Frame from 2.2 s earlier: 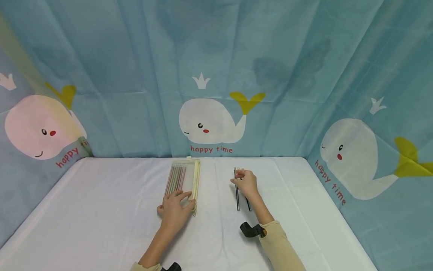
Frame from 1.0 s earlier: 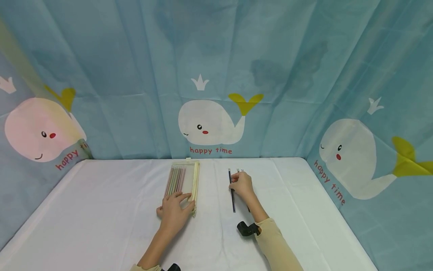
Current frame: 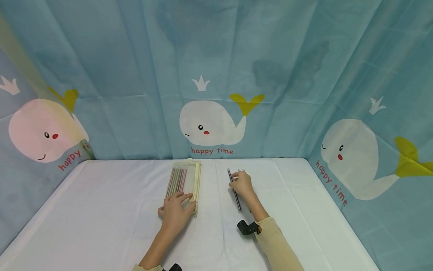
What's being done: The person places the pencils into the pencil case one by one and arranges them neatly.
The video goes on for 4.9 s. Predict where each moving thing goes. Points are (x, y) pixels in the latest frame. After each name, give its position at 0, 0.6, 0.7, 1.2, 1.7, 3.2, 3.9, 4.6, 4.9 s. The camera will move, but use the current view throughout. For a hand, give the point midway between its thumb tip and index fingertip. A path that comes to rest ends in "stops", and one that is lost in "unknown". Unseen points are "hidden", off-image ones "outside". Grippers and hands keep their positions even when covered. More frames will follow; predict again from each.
dark blue pencil: (235, 190) (233, 189) (233, 189) (232, 187) (229, 184) (207, 190) (201, 189) (198, 189) hidden
right hand: (227, 181) (226, 180) (226, 180) (226, 177) (224, 175) (201, 181) (195, 179) (191, 179) (190, 179)

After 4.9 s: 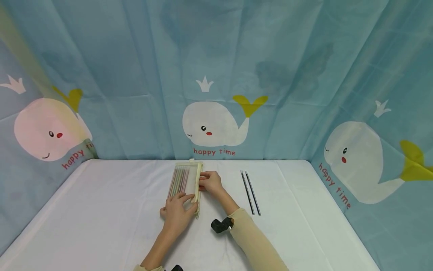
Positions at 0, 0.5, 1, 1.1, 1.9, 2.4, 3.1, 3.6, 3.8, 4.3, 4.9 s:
right hand: (192, 180) (196, 180) (208, 180) (211, 179) (229, 175) (238, 174) (235, 182) stops

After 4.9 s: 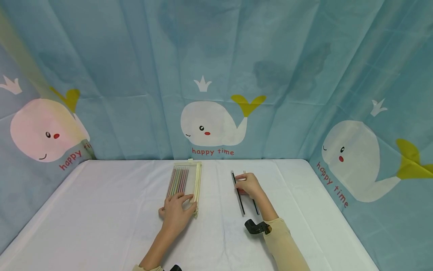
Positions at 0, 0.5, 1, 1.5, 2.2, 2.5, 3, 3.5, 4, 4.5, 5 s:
black striped pencil: (237, 193) (234, 194) (231, 193) (227, 194) (215, 194) (211, 193) (205, 192) (201, 191) (200, 190) hidden hidden
right hand: (232, 184) (228, 184) (224, 182) (221, 183) (210, 183) (205, 182) (200, 181) (196, 179) (194, 178) (190, 178) (190, 178)

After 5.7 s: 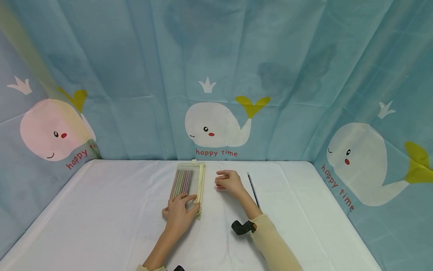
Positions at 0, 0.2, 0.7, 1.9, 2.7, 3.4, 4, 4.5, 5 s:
dark blue pencil: (255, 194) (255, 194) (255, 194) (255, 195) (255, 194) (256, 194) (253, 194) (247, 193) (240, 193)
right hand: (211, 178) (218, 177) (234, 175) (248, 180) (249, 183) (249, 181) (247, 180) (241, 178) (235, 178)

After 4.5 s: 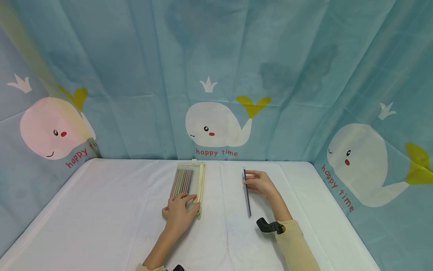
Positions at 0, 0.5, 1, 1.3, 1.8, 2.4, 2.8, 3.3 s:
dark blue pencil: (247, 193) (240, 193) (229, 195) (223, 194) (214, 193) (207, 192) (204, 190) hidden
right hand: (242, 178) (235, 178) (224, 181) (218, 180) (208, 178) (201, 177) (199, 176) unknown

